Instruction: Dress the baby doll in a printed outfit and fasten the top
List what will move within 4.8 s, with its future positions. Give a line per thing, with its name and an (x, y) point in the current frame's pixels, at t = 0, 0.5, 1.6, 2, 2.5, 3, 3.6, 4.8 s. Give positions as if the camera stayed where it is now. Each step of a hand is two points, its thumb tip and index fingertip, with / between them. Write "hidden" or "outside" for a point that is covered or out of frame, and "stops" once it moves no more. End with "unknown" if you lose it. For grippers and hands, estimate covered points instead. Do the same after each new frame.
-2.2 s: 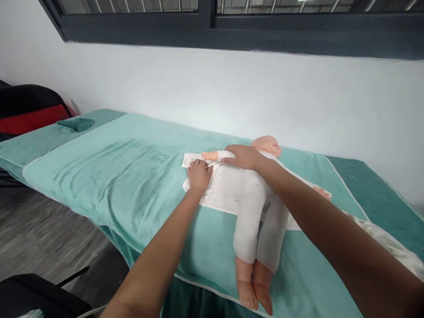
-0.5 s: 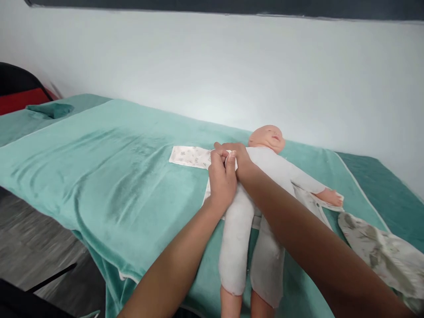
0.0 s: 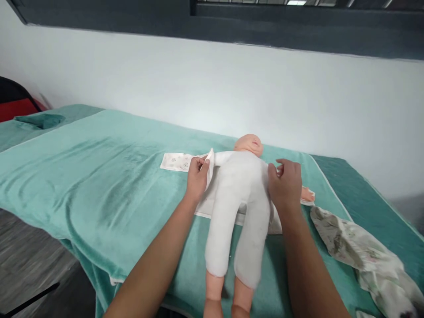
baby doll: (242, 187) (236, 186) (221, 188) (221, 188) (220, 189) (220, 189) (220, 189) (216, 188)
printed baby top: (229, 187) (232, 188) (220, 183) (218, 182) (217, 181) (220, 181) (232, 190) (239, 186)
left hand: (207, 160)/(205, 165) (212, 146)/(209, 151) (193, 200)/(191, 187) (175, 189)/(178, 191) (162, 163)/(163, 156) (156, 167)/(160, 157) (254, 175)/(260, 164) (255, 168)/(255, 159)
right hand: (267, 166)/(269, 161) (260, 170)/(263, 161) (246, 175)/(247, 162) (244, 174)/(246, 163) (244, 174)/(246, 163) (286, 174)/(283, 168) (290, 187)/(290, 178) (293, 175)/(278, 170)

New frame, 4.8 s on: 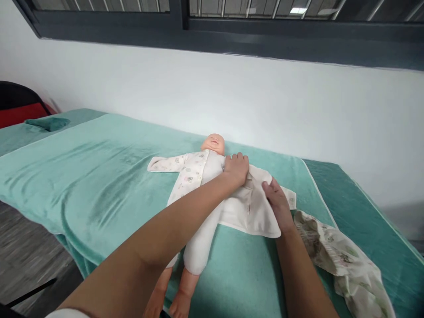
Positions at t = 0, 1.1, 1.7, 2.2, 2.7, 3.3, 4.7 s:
baby doll: (202, 189) (201, 189) (201, 189) (201, 189) (210, 179) (217, 178) (219, 180)
printed baby top: (225, 187) (215, 177) (208, 177) (211, 177) (220, 168) (224, 166) (227, 169)
left hand: (242, 170)/(243, 161) (209, 152)/(216, 152) (182, 167)/(183, 171) (181, 171)/(186, 173) (203, 168)/(200, 159) (196, 168)/(199, 170) (161, 163)/(166, 152)
right hand: (268, 176)/(258, 172) (209, 208)/(206, 209) (231, 193)/(225, 191) (239, 186)/(240, 191) (236, 179)/(237, 174) (239, 185)/(245, 175) (225, 192)/(219, 187)

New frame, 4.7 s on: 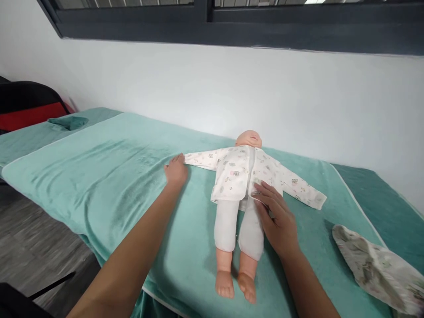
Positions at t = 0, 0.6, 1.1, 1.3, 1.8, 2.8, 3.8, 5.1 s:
printed baby pants: (384, 269) (384, 269) (384, 269) (384, 269) (384, 269) outside hidden hidden
left hand: (180, 166)/(183, 154) (177, 166)/(181, 153) (214, 195)/(224, 178) (217, 200)/(225, 180) (216, 197)/(216, 180) (211, 211)/(213, 198) unknown
right hand: (257, 203)/(250, 198) (240, 147)/(244, 145) (248, 147)/(247, 146) (253, 145)/(251, 144) (331, 254)/(326, 228) (337, 278)/(340, 256) unknown

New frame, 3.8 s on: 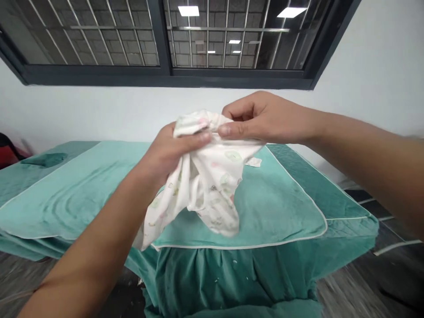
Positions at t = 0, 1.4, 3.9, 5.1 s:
printed baby pants: (202, 172) (192, 170) (220, 185) (217, 184)
left hand: (214, 134)/(212, 130) (201, 146)/(212, 152) (217, 168)/(217, 167) (219, 158)/(214, 164)
right hand: (218, 130)/(232, 132) (210, 141)/(206, 145) (235, 172)/(233, 171) (214, 173)/(220, 174)

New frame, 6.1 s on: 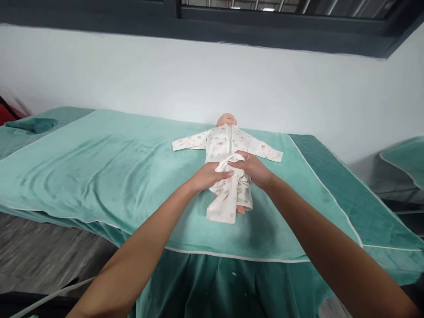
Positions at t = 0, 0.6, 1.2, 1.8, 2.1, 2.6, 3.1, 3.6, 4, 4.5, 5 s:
printed baby pants: (229, 187) (238, 206) (236, 214) (233, 210) (232, 209) (228, 197) (224, 183) (224, 187) (224, 185) (224, 181) (220, 182)
left hand: (235, 172)/(232, 173) (236, 191)/(235, 191) (219, 210)/(218, 218) (217, 207)/(214, 205) (212, 210)/(213, 196) (202, 176)/(206, 174) (204, 159)/(206, 156) (208, 176)/(205, 187) (204, 165)/(203, 169) (204, 165)/(203, 169) (209, 159)/(209, 160)
right hand: (227, 163)/(230, 161) (232, 178)/(229, 179) (232, 184)/(230, 184) (231, 183)/(229, 184) (229, 182)/(226, 181) (231, 174)/(228, 179) (228, 170)/(225, 169) (224, 184)/(224, 181) (224, 172)/(227, 174) (226, 163)/(226, 168) (227, 178)/(223, 174)

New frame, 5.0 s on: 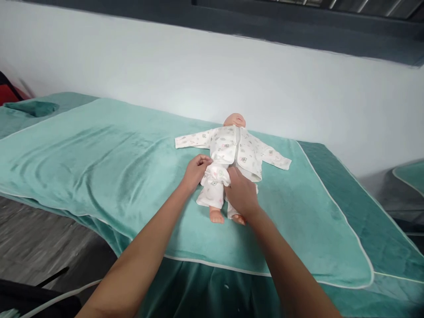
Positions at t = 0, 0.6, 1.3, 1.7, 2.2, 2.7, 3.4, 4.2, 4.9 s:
printed baby pants: (222, 185) (229, 189) stops
left hand: (212, 160)/(212, 161) (230, 160)/(232, 156) (211, 149)/(210, 152) (188, 139)/(187, 143) (179, 147)/(181, 150) (203, 133)/(198, 134) (191, 132)/(190, 131) (206, 167)/(201, 173) (205, 165)/(201, 172)
right hand: (230, 182)/(226, 178) (245, 171)/(240, 162) (241, 156)/(243, 165) (280, 155)/(279, 163) (297, 172)/(301, 176) (269, 142)/(269, 137) (263, 144)/(261, 139) (253, 171)/(256, 182) (253, 176)/(253, 178)

